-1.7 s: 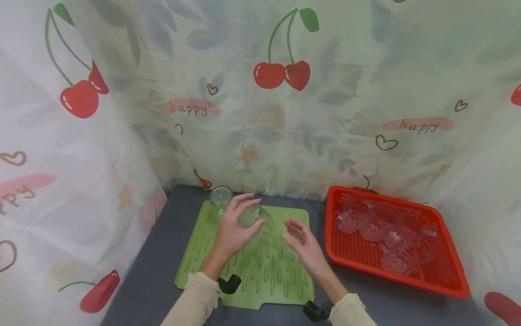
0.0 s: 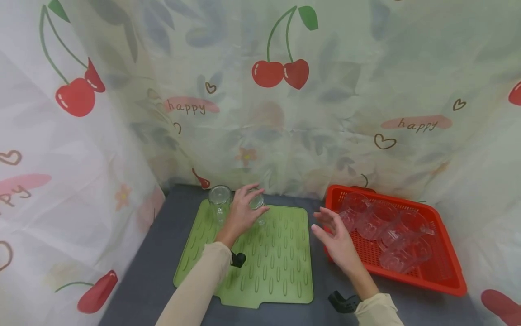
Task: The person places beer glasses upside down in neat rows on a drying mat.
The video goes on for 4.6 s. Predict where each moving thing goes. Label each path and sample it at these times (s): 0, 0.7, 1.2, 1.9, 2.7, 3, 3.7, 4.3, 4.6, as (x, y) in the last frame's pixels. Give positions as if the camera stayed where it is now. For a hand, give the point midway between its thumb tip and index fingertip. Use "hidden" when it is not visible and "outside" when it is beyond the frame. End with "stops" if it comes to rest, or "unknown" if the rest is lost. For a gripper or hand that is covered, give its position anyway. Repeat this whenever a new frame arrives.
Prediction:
left hand: (267, 198) (269, 199) (270, 198) (270, 198) (263, 202) (258, 208) (243, 227) (225, 237) (220, 240)
right hand: (314, 215) (324, 215) (328, 215) (343, 209) (349, 202) (352, 200) (350, 198) (348, 196) (344, 197)

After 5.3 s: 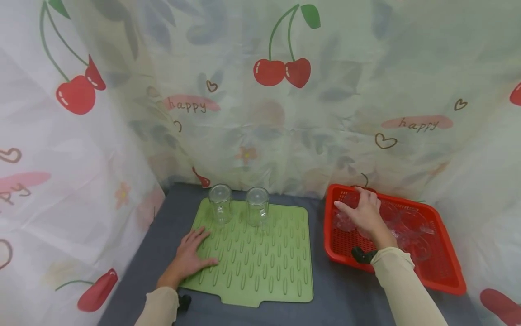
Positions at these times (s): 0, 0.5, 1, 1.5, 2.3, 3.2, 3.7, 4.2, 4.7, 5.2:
clear glass beer mug: (349, 214) (348, 214) (347, 215) (347, 216) (348, 217) (350, 213) (351, 210) (348, 206) (343, 203) (336, 201)
right hand: (343, 194) (345, 198) (344, 200) (342, 202) (343, 204) (348, 198) (348, 195) (347, 193) (348, 191) (352, 189)

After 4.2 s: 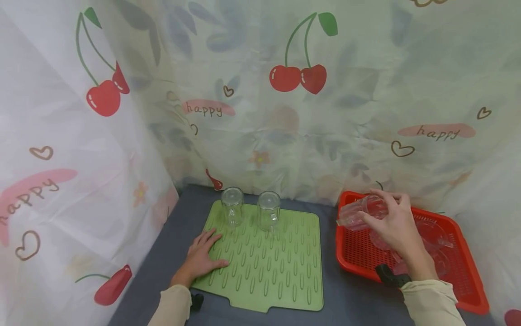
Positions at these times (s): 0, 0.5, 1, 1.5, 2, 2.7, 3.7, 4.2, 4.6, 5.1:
clear glass beer mug: (361, 213) (356, 210) (350, 207) (341, 209) (331, 212) (319, 215) (308, 222) (300, 224) (295, 227) (289, 233)
right hand: (361, 199) (361, 198) (367, 196) (358, 198) (349, 203) (337, 210) (326, 216) (318, 218) (313, 221) (306, 225)

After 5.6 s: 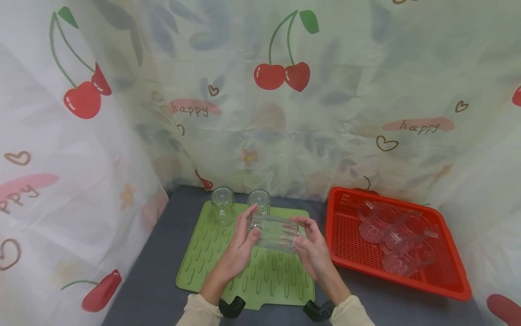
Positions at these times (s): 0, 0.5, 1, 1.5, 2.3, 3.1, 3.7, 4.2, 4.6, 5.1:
clear glass beer mug: (277, 233) (277, 234) (275, 237) (276, 235) (277, 225) (287, 221) (292, 215) stops
left hand: (258, 214) (260, 213) (266, 217) (272, 217) (278, 210) (293, 206) (302, 205) stops
right hand: (294, 226) (290, 229) (288, 232) (293, 233) (313, 225) (330, 221) (335, 221) (344, 216) (350, 215) (359, 218)

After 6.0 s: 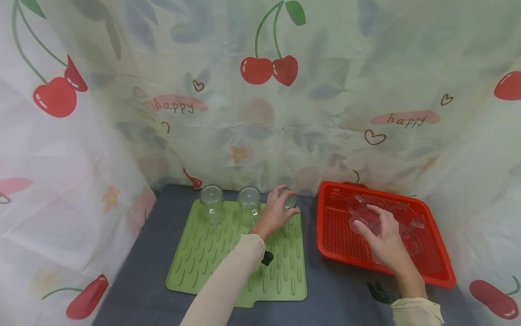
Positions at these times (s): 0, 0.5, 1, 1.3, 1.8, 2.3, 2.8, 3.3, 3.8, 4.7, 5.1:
left hand: (298, 200) (295, 198) (291, 202) (288, 210) (280, 220) (267, 230) (247, 231) (229, 233) (211, 234) (204, 242) (204, 242)
right hand: (358, 213) (366, 210) (370, 211) (376, 213) (381, 215) (384, 218) (385, 222) (384, 229) stops

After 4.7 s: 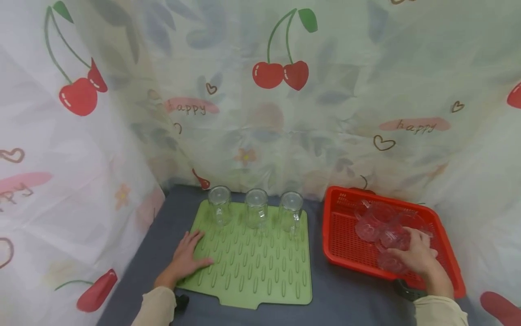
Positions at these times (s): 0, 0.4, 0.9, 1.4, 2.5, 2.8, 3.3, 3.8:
clear glass beer mug: (402, 257) (401, 257) (403, 255) (403, 253) (399, 243) (397, 236) (392, 224) (380, 220)
right hand: (391, 237) (391, 236) (397, 236) (400, 235) (396, 224) (392, 221) (394, 212) (387, 209)

